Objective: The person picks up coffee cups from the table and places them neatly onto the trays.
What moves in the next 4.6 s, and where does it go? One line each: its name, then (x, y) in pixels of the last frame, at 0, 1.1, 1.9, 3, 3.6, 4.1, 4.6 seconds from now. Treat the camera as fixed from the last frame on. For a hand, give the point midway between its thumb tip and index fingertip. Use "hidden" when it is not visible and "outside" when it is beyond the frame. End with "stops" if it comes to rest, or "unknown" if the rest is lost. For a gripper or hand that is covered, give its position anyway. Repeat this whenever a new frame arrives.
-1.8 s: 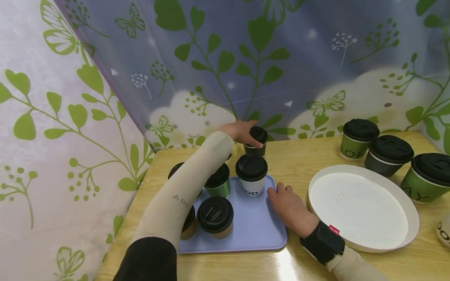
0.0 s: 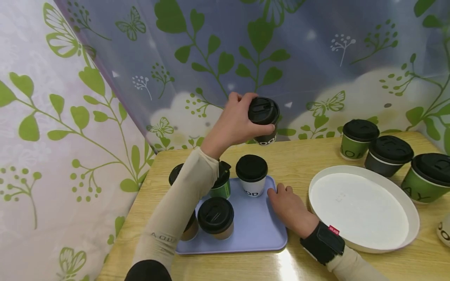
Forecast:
dark paper cup with black lid: (264, 120) (247, 166) (251, 177) (265, 206) (261, 205) stops
left hand: (263, 113) (247, 153) (252, 169) (263, 198) (259, 197) stops

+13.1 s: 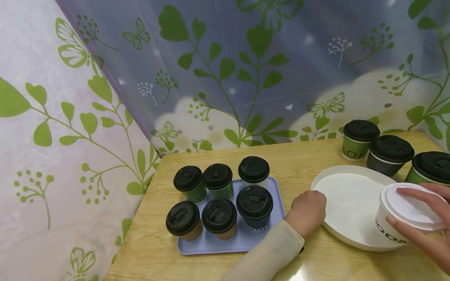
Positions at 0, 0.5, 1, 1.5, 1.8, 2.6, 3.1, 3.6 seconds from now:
white paper cup with white lid: (406, 215) (398, 208) (390, 199) (376, 187) (370, 180) (358, 169) (354, 167) (353, 166)
right hand: (385, 198) (379, 194) (369, 187) (358, 178) (353, 172) (343, 161) (340, 158) (341, 157)

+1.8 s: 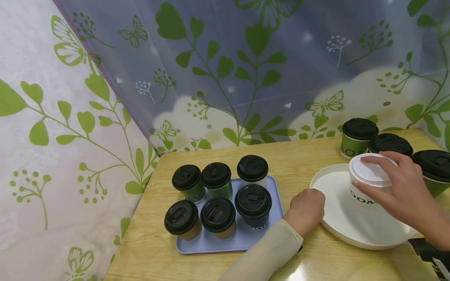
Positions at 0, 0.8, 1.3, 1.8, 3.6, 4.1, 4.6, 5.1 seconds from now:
white paper cup with white lid: (368, 179) (357, 168) (353, 166) (352, 165) (346, 162) stops
white paper cup with white lid: hidden hidden hidden hidden hidden hidden (408, 202) (383, 200)
left hand: (313, 203) (314, 204) (313, 203) (314, 204) (318, 218) (319, 219) (320, 218) (323, 222)
right hand: (351, 171) (341, 160) (339, 157) (339, 155) unknown

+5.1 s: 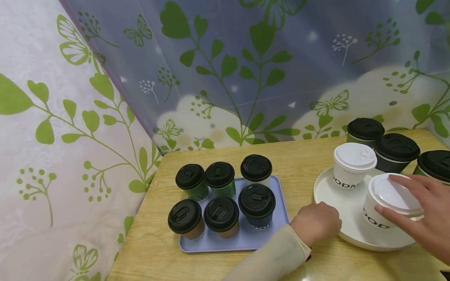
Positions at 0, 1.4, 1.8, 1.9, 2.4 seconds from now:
white paper cup with white lid: (390, 201) (351, 194) (345, 192) (343, 192) (333, 187)
right hand: (376, 188) (338, 188) (333, 187) (332, 187) (324, 184)

